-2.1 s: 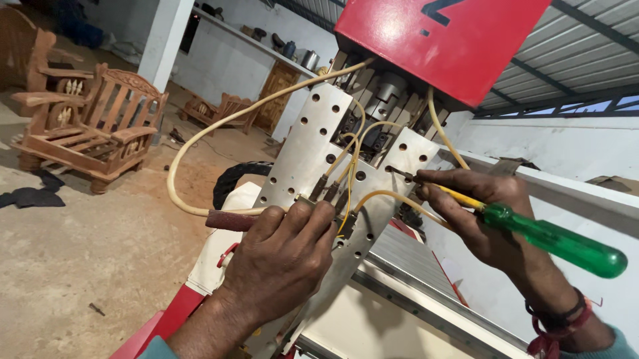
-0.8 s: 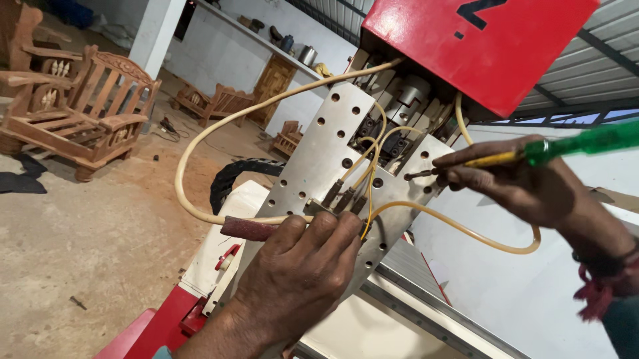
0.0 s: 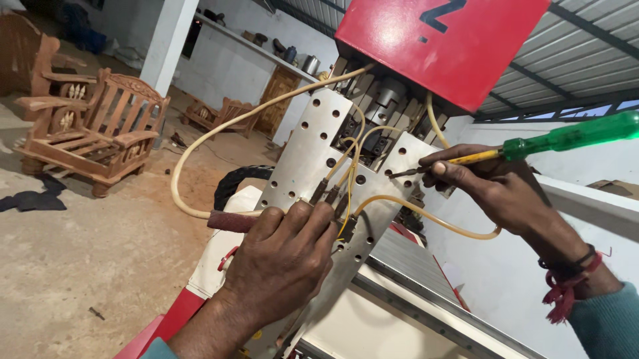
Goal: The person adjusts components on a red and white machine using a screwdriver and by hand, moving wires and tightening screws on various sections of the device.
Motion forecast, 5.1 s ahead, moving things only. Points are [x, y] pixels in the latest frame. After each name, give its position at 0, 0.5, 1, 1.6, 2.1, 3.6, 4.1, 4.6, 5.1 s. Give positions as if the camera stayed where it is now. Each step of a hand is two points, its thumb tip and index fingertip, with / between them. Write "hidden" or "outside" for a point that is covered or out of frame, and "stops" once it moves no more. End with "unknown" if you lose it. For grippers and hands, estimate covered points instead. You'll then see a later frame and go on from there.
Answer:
green-handled screwdriver with yellow shaft: [513, 150] [514, 157] [510, 166] [595, 218] [620, 283] [519, 228] [463, 222] [519, 183] [491, 239]
right hand: [442, 171]/[428, 164] [444, 171]/[429, 161] [435, 179]/[421, 167] [532, 200]/[520, 187] [597, 252]/[589, 249] [434, 206]/[432, 197] [431, 207]/[407, 202] [431, 193]/[420, 180] [423, 208]/[426, 202]

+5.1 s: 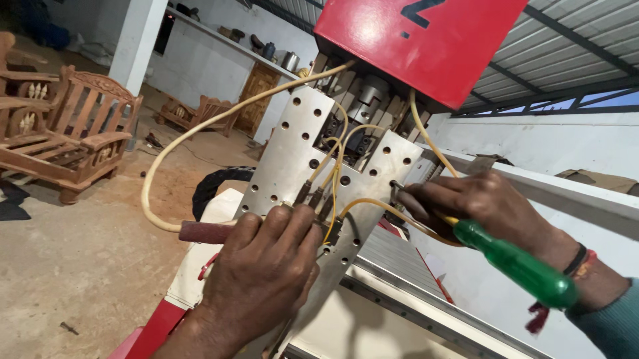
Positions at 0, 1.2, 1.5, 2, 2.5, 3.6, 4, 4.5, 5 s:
green-handled screwdriver with yellow shaft: [479, 237] [522, 223] [508, 226] [497, 228] [517, 206] [518, 164] [495, 170] [452, 192] [449, 155]
rolled maroon sandpaper strip: [206, 232] [206, 234] [203, 235] [206, 234] [208, 235] [207, 235] [209, 243] [215, 242] [215, 241]
right hand: [412, 208]/[414, 202] [434, 203]/[432, 194] [419, 201]/[419, 190] [407, 199]/[417, 196] [431, 184]/[426, 190] [431, 174]/[428, 181] [413, 170]/[405, 172] [371, 192]/[373, 182] [364, 172]/[382, 187]

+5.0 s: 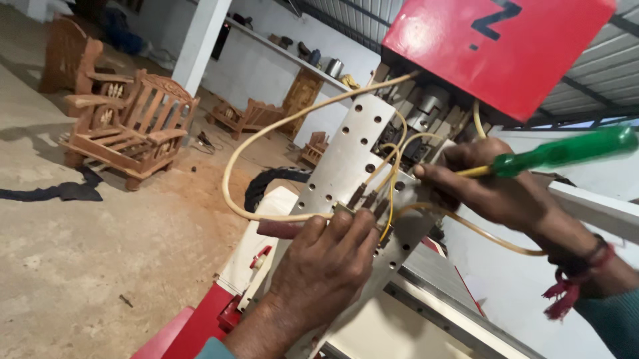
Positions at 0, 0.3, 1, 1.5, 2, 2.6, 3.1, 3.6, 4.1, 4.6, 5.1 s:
green-handled screwdriver with yellow shaft: [514, 163] [576, 203] [532, 317] [506, 249] [442, 220] [508, 327] [536, 325] [518, 338] outside outside outside
left hand: [359, 252]/[359, 235] [361, 258]/[359, 238] [364, 260]/[370, 230] [347, 272]/[338, 244] unknown
right hand: [421, 175]/[438, 192] [502, 177]/[502, 183] [423, 270]/[414, 252] [446, 229]/[437, 220] [435, 246]/[427, 236] [440, 297]/[439, 282] [425, 299]/[424, 282] [402, 318]/[400, 306] [360, 342]/[358, 334] [354, 340]/[352, 330] outside

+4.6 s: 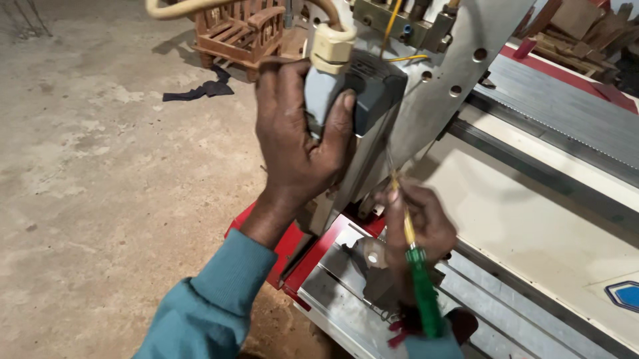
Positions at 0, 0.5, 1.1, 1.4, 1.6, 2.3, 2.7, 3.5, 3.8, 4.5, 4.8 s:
green-handled screwdriver with yellow shaft: [413, 251] [384, 317] [348, 245] stops
rolled maroon sandpaper strip: hidden hidden hidden [360, 278] [373, 270] [445, 156] [524, 30] outside [557, 0] outside [561, 7]
left hand: [346, 95]/[317, 75] [292, 198]/[285, 198] [316, 243]/[321, 239] [357, 269]/[367, 266] [382, 272]/[390, 260] [477, 28]/outside [462, 26]/outside [435, 41]/outside [432, 47]/outside [444, 55]/outside [445, 59]/outside
right hand: [396, 199]/[396, 190] [369, 317]/[379, 334] [376, 275]/[373, 267] [363, 288]/[361, 269] [366, 293]/[365, 266] [454, 166]/[440, 164] [527, 37]/[519, 22] outside outside outside [544, 16]/[547, 6]

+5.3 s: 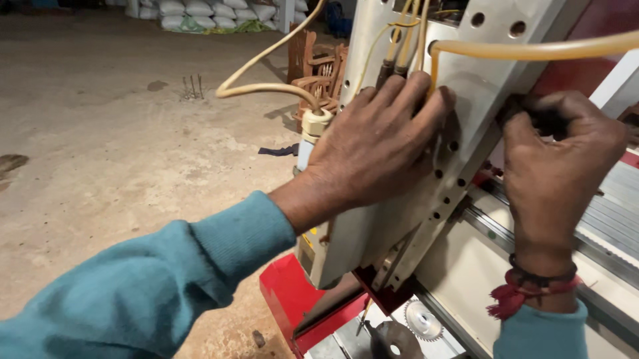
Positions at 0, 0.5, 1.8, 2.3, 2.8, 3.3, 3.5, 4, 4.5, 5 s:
rolled maroon sandpaper strip: [534, 116] [528, 119] [525, 73] [525, 96] [536, 81] [529, 92] [533, 69] [524, 99] [532, 68] [519, 92]
left hand: [426, 153]/[441, 89] [429, 155]/[442, 97] [421, 140]/[425, 89] [421, 142]/[430, 85] [422, 142]/[430, 89] [420, 142]/[426, 88] [422, 141]/[427, 87] [424, 138]/[433, 85] stops
right hand: [525, 123]/[521, 119] [514, 113]/[519, 118] [520, 78]/[536, 79] [518, 94]/[533, 97] [526, 80]/[545, 84] [522, 80]/[542, 90] [522, 74]/[543, 80] [514, 94]/[540, 92] [524, 73]/[542, 78] [511, 92]/[534, 93]

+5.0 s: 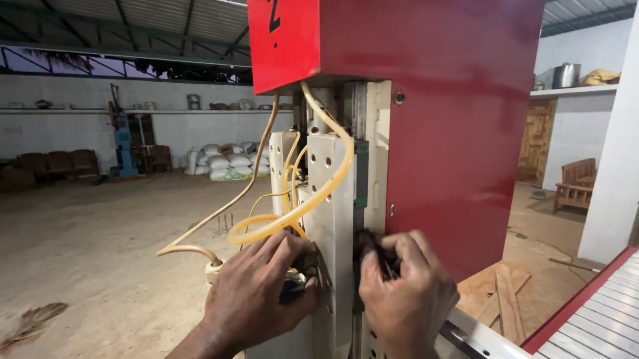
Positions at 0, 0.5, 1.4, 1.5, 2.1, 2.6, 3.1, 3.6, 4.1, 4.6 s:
rolled maroon sandpaper strip: [374, 247] [378, 228] [380, 244] [379, 231] [381, 243] [380, 251] [381, 237] [379, 254] [377, 236] [380, 230]
right hand: [371, 247]/[384, 248] [379, 232]/[388, 232] [379, 242]/[388, 239] [378, 233]/[386, 233] [381, 242]/[386, 240] [378, 248]/[386, 246] [381, 238]/[385, 238] [380, 248]/[386, 246] [377, 240]/[382, 236] [381, 226]/[390, 227]

